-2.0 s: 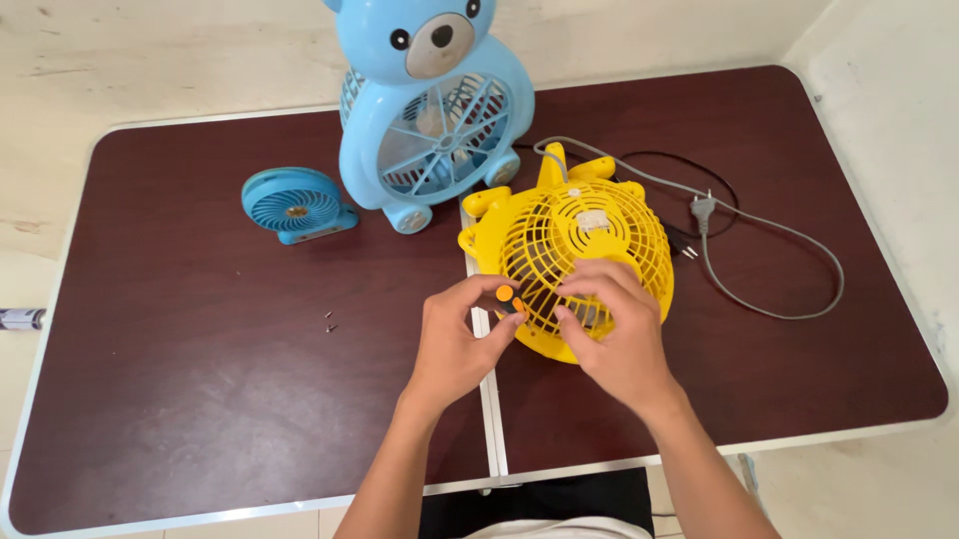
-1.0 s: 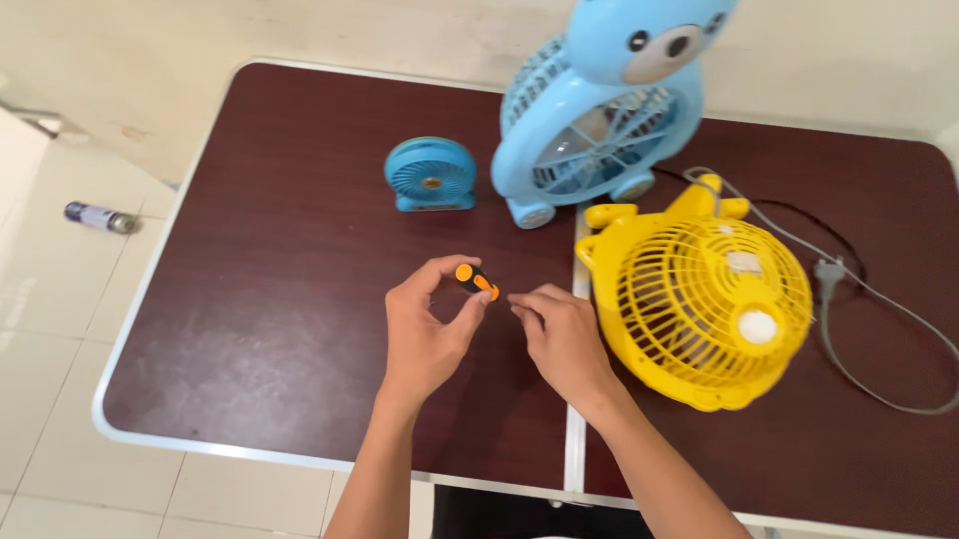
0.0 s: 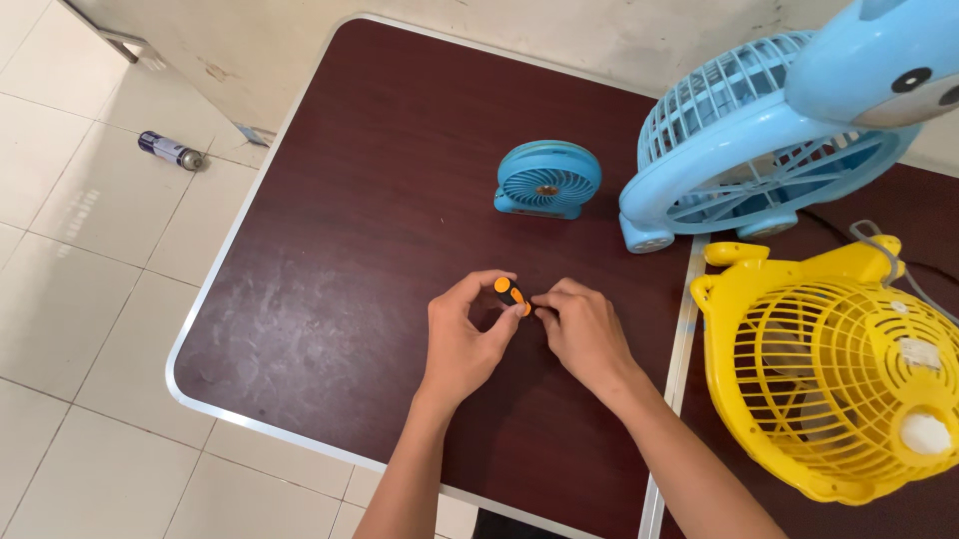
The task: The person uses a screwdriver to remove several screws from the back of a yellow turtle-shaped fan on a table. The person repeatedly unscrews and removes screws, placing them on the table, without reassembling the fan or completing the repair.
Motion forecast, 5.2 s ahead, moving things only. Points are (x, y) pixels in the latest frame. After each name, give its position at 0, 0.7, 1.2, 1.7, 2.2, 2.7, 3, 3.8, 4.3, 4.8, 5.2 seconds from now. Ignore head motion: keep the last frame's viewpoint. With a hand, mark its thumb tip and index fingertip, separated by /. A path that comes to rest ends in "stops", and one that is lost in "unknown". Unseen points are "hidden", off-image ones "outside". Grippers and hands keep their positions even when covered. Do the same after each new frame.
black and orange screwdriver: (512, 295) (704, 319) (798, 331) (781, 326) (792, 344) (814, 355) (814, 358) (812, 361) (807, 360) (806, 361) (799, 358)
yellow turtle-shaped fan: (836, 367) (836, 367) (853, 363) (871, 370) (892, 390) (924, 399) stops
small metal screw: (533, 305) (512, 299) stops
left hand: (520, 305)/(513, 278) (707, 329)/(711, 276) (800, 347)/(814, 295) (776, 338)/(796, 292) (788, 359)/(807, 317) (805, 373)/(824, 336) (807, 377)/(829, 341) (805, 376)/(810, 346) (795, 374)/(801, 344) (802, 373)/(802, 343) (798, 367)/(782, 348)
right hand: (538, 311)/(534, 299) (772, 341)/(772, 317) (802, 384)/(827, 333) (833, 417)/(847, 362) (853, 410)/(870, 398) (831, 371)/(847, 349) (826, 373)/(843, 347) (818, 377)/(837, 356) (807, 372)/(825, 359) (808, 378)/(813, 356) (801, 374)/(821, 359)

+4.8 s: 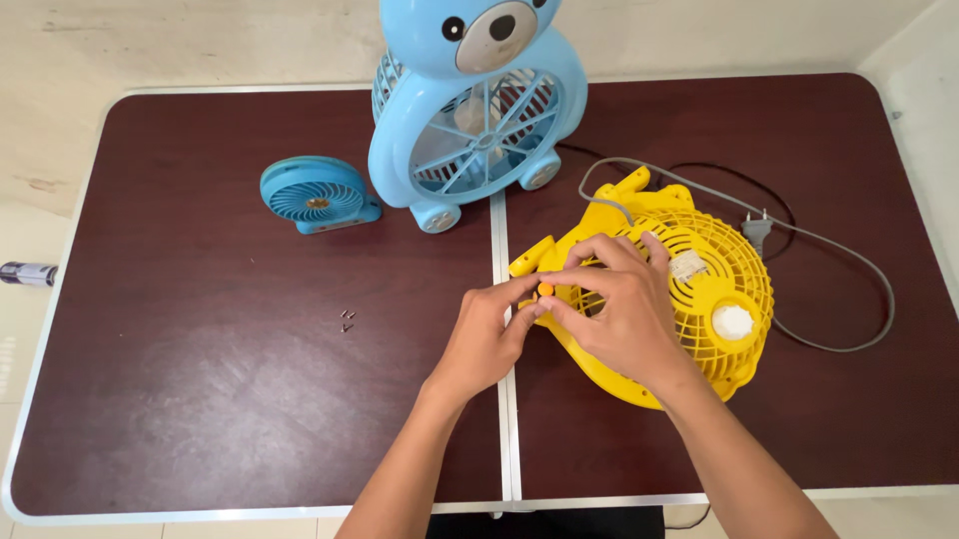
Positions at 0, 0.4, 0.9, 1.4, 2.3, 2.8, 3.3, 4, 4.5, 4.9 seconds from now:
right hand: (544, 306)/(545, 286) (543, 305)/(555, 287) (543, 307)/(541, 285) (544, 304)/(556, 290) (547, 303)/(548, 282) (543, 308)/(561, 275) (550, 314)/(551, 279) (539, 315)/(558, 277) (548, 311)/(563, 275) (561, 312)/(547, 285)

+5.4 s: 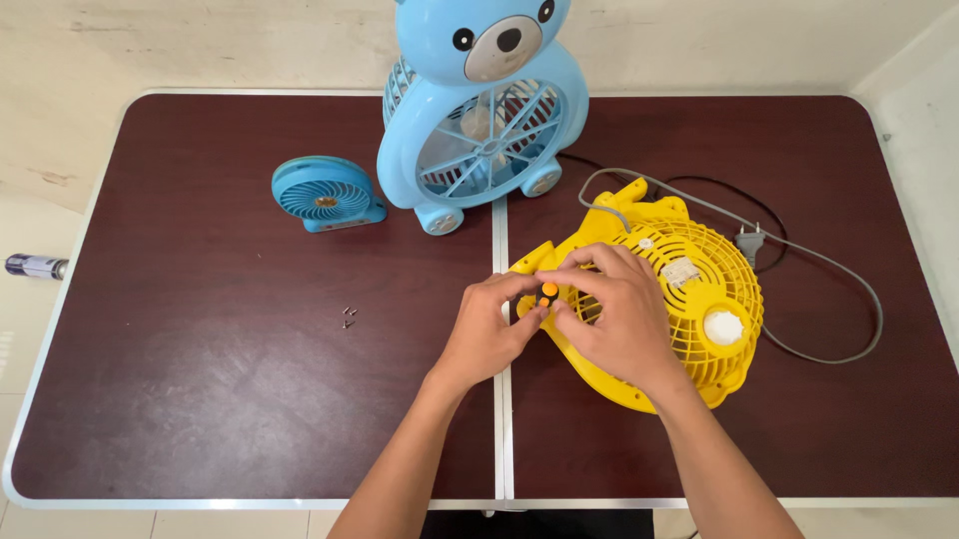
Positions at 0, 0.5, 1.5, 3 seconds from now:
black and orange screwdriver: (547, 293) (545, 293) (545, 295) (472, 277)
left hand: (546, 308)/(546, 281) (546, 309)/(539, 283) (545, 309)/(542, 284) (477, 294)/(469, 276)
right hand: (555, 310)/(545, 279) (548, 310)/(548, 280) (554, 306)/(545, 281) (496, 298)/(497, 293)

